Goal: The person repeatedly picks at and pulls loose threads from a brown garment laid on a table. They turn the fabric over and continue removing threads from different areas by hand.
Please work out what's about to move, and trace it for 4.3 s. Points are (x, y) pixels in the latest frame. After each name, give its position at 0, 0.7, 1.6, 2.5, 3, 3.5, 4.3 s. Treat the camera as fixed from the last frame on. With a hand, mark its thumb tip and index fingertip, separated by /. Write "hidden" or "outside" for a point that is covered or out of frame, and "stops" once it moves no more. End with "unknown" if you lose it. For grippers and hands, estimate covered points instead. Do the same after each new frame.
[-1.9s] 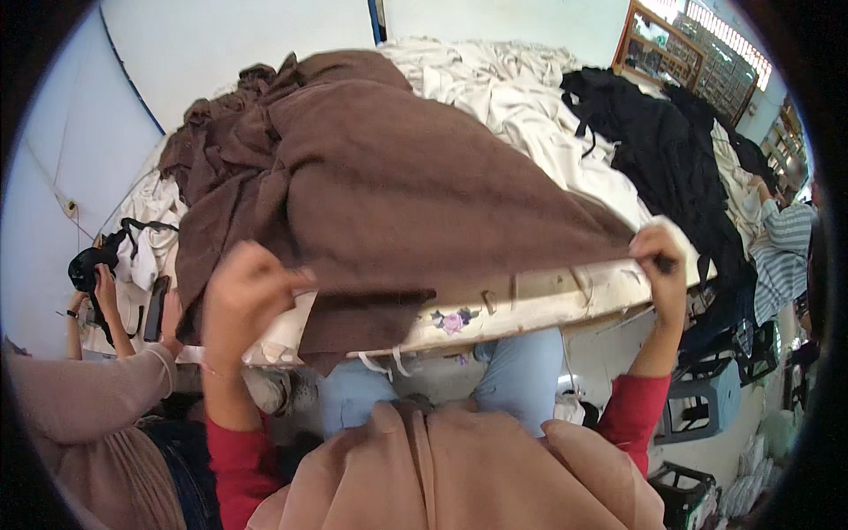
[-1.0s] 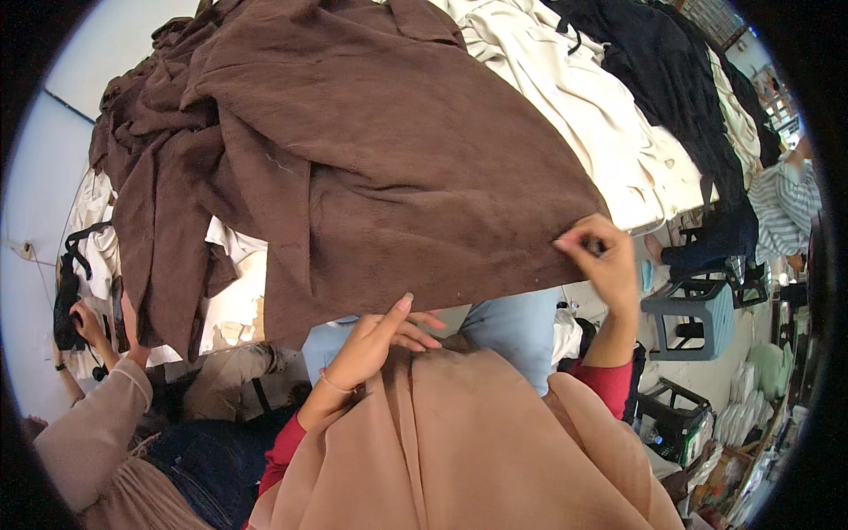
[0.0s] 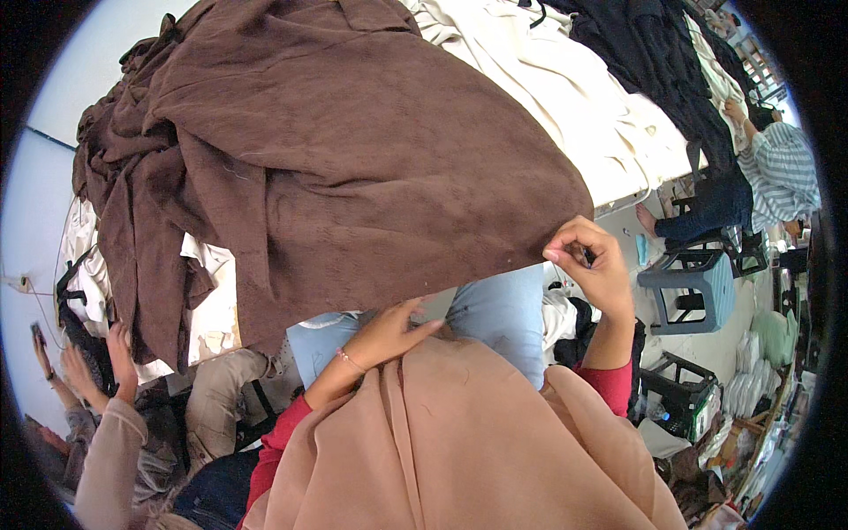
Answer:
brown garment: (364, 159) (365, 158) (371, 153) (369, 152) (373, 141) (377, 135) (395, 122)
small thread snips: (578, 252) (595, 318) (535, 261) (553, 270) (572, 235) (659, 179) (698, 155)
left hand: (440, 324)/(431, 297) (466, 258)/(481, 247) (456, 253)/(493, 251) (457, 300)/(491, 292) (407, 274)/(403, 257) (322, 253)/(314, 241) (284, 225)/(284, 220)
right hand: (541, 260)/(549, 250) (564, 336)/(555, 311) (532, 269)/(536, 256) (535, 279)/(535, 249) (541, 226)/(537, 229) (631, 171)/(621, 166) (687, 144)/(679, 142)

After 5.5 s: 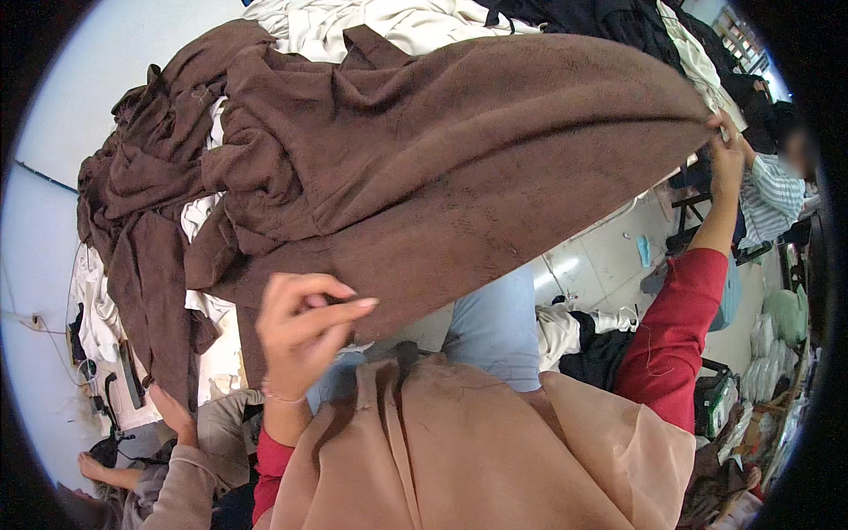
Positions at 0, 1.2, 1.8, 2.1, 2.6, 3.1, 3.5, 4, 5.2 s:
brown garment: (411, 172) (383, 213) (386, 207) (390, 202) (398, 207) (368, 223) (352, 204) stops
small thread snips: (723, 134) (450, 277) (610, 261) (495, 257) (547, 247) (478, 379) (486, 237) (463, 252) (453, 254)
left hand: (336, 312)/(360, 303) (371, 349)/(377, 344) (372, 344)/(381, 338) (365, 346)/(379, 338) (363, 393)/(371, 379) (305, 423)/(293, 386) (443, 278)/(413, 209) (444, 289)/(407, 210) unknown
right hand: (705, 129)/(706, 118) (431, 279)/(431, 262) (585, 278)/(569, 283) (465, 260)/(466, 247) (521, 244)/(520, 221) (477, 367)/(454, 356) (486, 235)/(474, 214) (448, 248)/(446, 241) (441, 259)/(437, 241)

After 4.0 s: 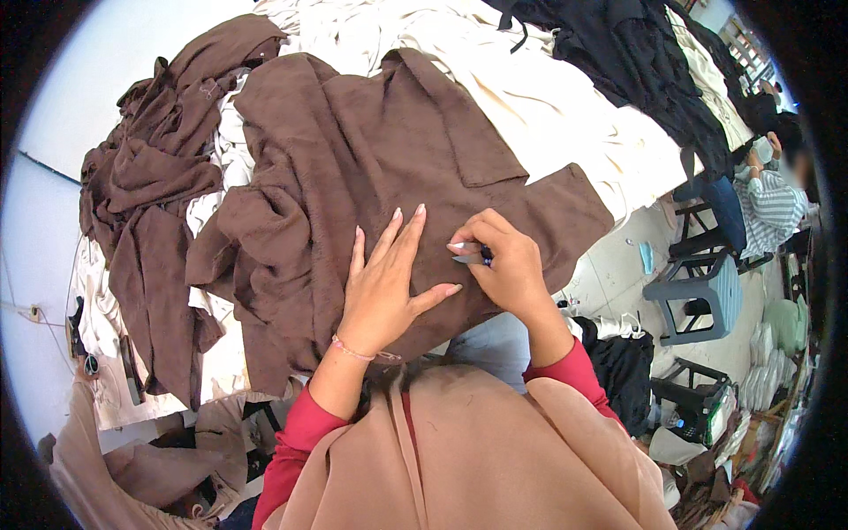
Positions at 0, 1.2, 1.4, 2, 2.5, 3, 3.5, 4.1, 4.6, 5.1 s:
brown garment: (364, 205) (364, 205) (364, 205) (401, 217) (388, 220) (368, 252) (376, 247) (366, 296) (383, 289) (373, 286)
small thread snips: (473, 256) (463, 258) (486, 249) (477, 181) (469, 138) (619, 301) (435, 179) (641, 275) (560, 249) (595, 227)
right hand: (459, 252)/(457, 245) (451, 262)/(447, 245) (449, 257)/(450, 238) (719, 226)/(717, 223) (464, 142)/(470, 117) (588, 305)/(582, 301) (420, 183)/(423, 168) (623, 271)/(631, 266) (552, 246)/(555, 228) (585, 224)/(591, 210)

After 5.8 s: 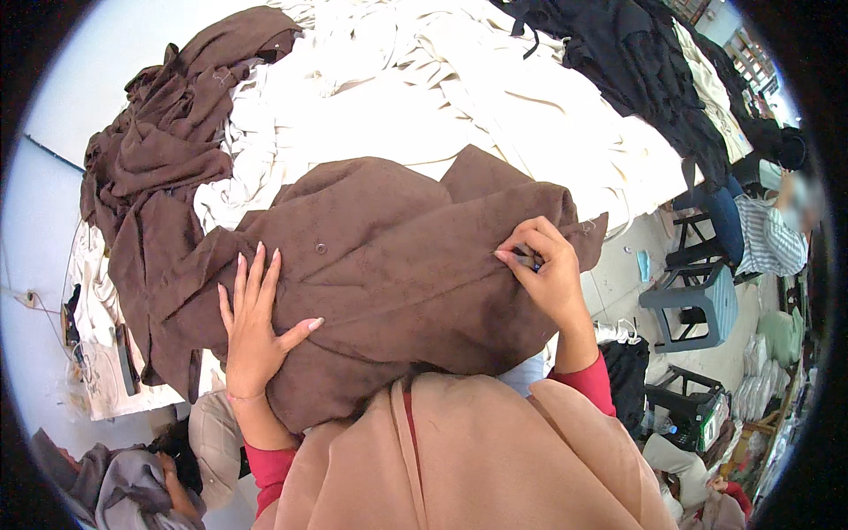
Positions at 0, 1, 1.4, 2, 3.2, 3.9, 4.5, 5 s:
brown garment: (384, 278) (384, 278) (384, 278) (384, 278) (366, 287) (371, 285) (521, 148) (410, 242)
small thread snips: (527, 258) (662, 236) (451, 309) (499, 292) (583, 245) (471, 268) hidden hidden
left hand: (319, 327)/(274, 254) (416, 302)/(406, 236) (416, 307)/(408, 235) (420, 308)/(412, 234) (239, 331)/(199, 294) (294, 366)/(274, 319) (267, 71)/(223, 24) (350, 156)/(305, 138)
right hand: (504, 254)/(507, 247) (640, 215)/(656, 204) (441, 306)/(429, 284) (449, 333)/(446, 316) (570, 250)/(565, 230) (458, 284)/(464, 252) (696, 347)/(688, 320) (481, 236)/(468, 215)

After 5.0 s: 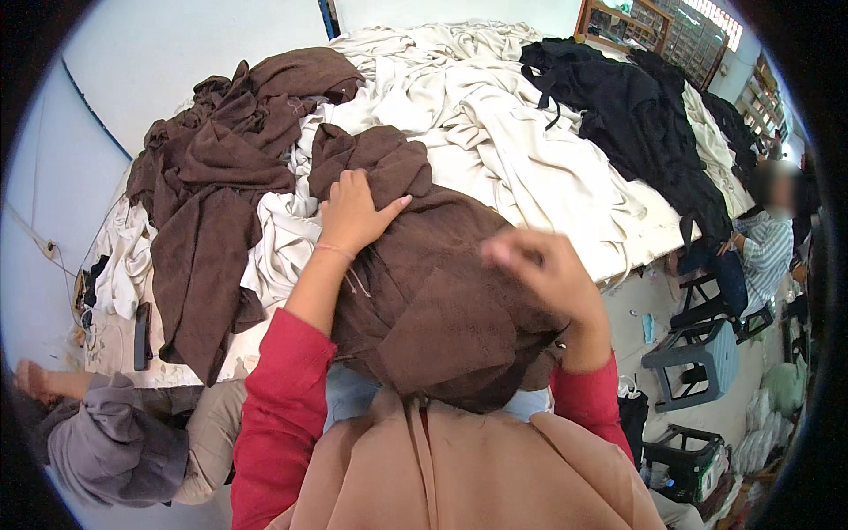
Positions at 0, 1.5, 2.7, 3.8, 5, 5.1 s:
brown garment: (437, 278) (398, 279) (398, 279) (398, 279) (403, 285) (403, 285)
small thread snips: hidden (493, 296) (425, 319) (459, 304) stops
left hand: (399, 197)/(361, 175) (439, 336)/(437, 311) (397, 301)/(400, 306) (406, 318)/(396, 310) (415, 340)/(412, 340) (413, 340)/(409, 337)
right hand: (501, 267)/(491, 251) (481, 295)/(467, 283) (421, 327)/(437, 320) (432, 312)/(440, 310) (434, 301)/(441, 303) (433, 300)/(441, 301)

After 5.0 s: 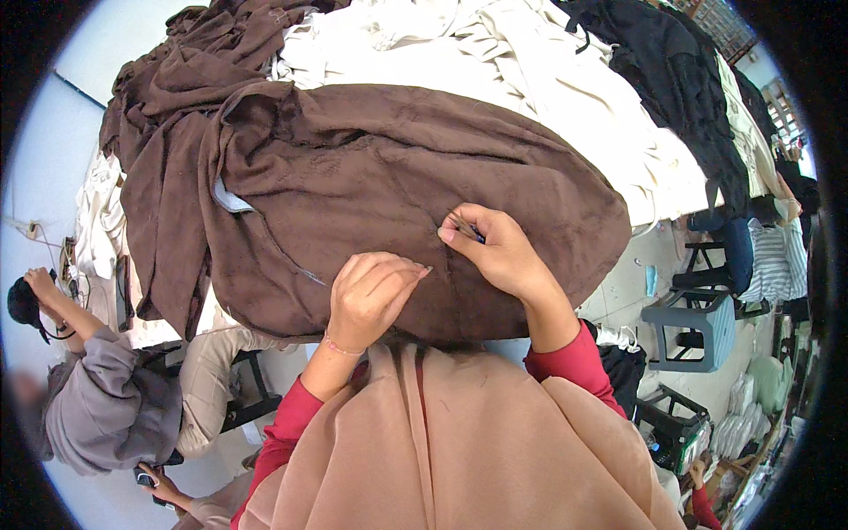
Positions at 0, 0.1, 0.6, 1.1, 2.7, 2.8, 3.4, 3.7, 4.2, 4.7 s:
brown garment: (404, 212) (405, 212) (403, 212) (401, 213) (336, 213) (346, 215) (353, 208) (352, 208) stops
small thread snips: (465, 229) (466, 229) (467, 229) (469, 236) (441, 260) (449, 254) (382, 250) (390, 239) (448, 308) (386, 262)
left hand: (418, 278)/(414, 278) (414, 278)/(410, 274) (391, 302)/(387, 251) (365, 273)/(367, 258) (323, 267)/(324, 269) (322, 266)/(323, 268) (317, 260)/(318, 264) stops
right hand: (441, 231)/(448, 234) (440, 231)/(448, 232) (439, 234)/(448, 232) (441, 241)/(452, 240) (380, 272)/(383, 253) (386, 278)/(388, 255) (377, 264)/(389, 236) (378, 261)/(386, 232) (406, 343)/(395, 324) (394, 280)/(384, 250)

